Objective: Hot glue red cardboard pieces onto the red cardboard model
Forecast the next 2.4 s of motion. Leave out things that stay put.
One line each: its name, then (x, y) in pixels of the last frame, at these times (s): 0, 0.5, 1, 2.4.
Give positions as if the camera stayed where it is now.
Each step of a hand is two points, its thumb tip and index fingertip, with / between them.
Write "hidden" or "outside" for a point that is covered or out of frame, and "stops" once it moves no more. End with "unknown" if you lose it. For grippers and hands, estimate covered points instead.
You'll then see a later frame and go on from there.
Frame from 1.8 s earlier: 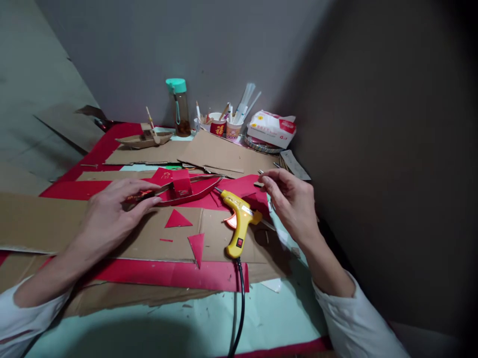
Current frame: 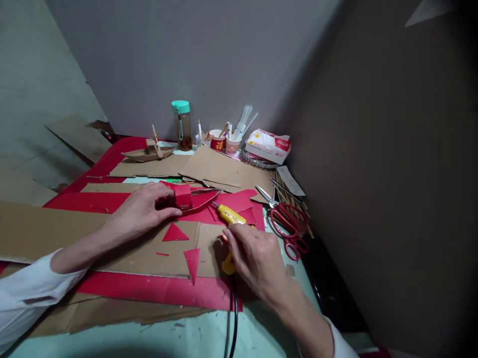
red cardboard boat hull: (190, 206) (194, 203) (192, 204) (171, 196)
curved red cardboard strip: (182, 196) (182, 194) (173, 193) (145, 185)
yellow hot glue gun: (233, 227) (237, 227) (237, 231) (182, 250)
left hand: (184, 209)/(174, 210) (189, 207)/(170, 214) (187, 203)/(175, 212) (141, 190)/(132, 186)
right hand: (227, 232)/(225, 241) (222, 241)/(226, 249) (217, 257)/(233, 248) (211, 226)/(212, 221)

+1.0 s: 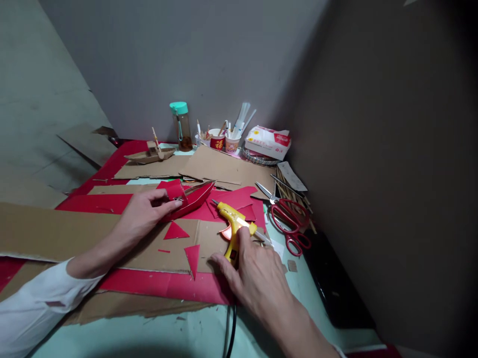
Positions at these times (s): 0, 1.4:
red cardboard boat hull: (190, 202) (170, 194)
curved red cardboard strip: (173, 192) (145, 185)
yellow hot glue gun: (237, 227) (181, 246)
left hand: (186, 201)/(175, 210) (141, 189)/(132, 185)
right hand: (217, 253)/(233, 244) (208, 221)/(210, 217)

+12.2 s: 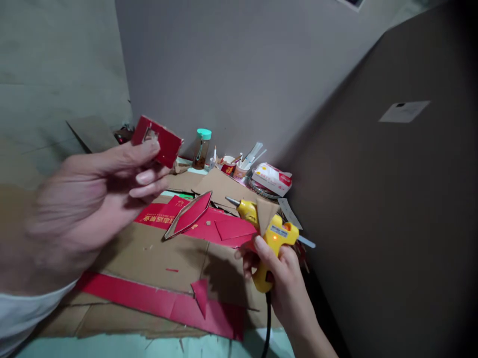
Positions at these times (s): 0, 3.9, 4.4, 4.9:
red cardboard boat hull: (189, 215) (244, 242) (246, 238) (242, 230)
curved red cardboard strip: hidden (216, 222) (238, 212) (256, 206)
yellow hot glue gun: (267, 237) (252, 303) stops
red cardboard triangle: (265, 213) hidden hidden (245, 273)
right hand: (251, 235)/(243, 256) (243, 259)/(255, 253) (250, 249)/(261, 242) (265, 239)/(267, 237)

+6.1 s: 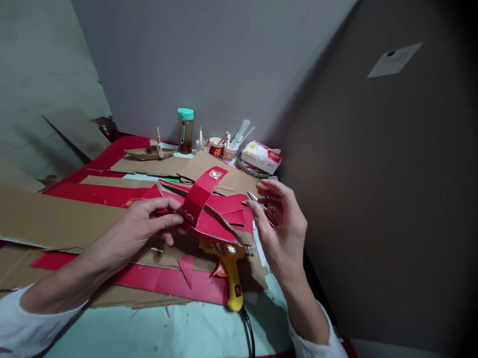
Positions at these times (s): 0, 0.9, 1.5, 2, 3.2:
red cardboard boat hull: (205, 219) (206, 226) (205, 219) (203, 218) (220, 203)
curved red cardboard strip: (202, 193) (197, 213) (206, 212) (217, 205) (230, 192)
left hand: (191, 219)/(185, 220) (191, 227)/(191, 230) (196, 224)/(196, 220) (181, 202)/(180, 201) (186, 201)/(181, 192)
right hand: (252, 201)/(260, 183) (213, 213)/(208, 212) (218, 215)/(214, 222) (221, 213)/(221, 217) (236, 201)/(231, 204)

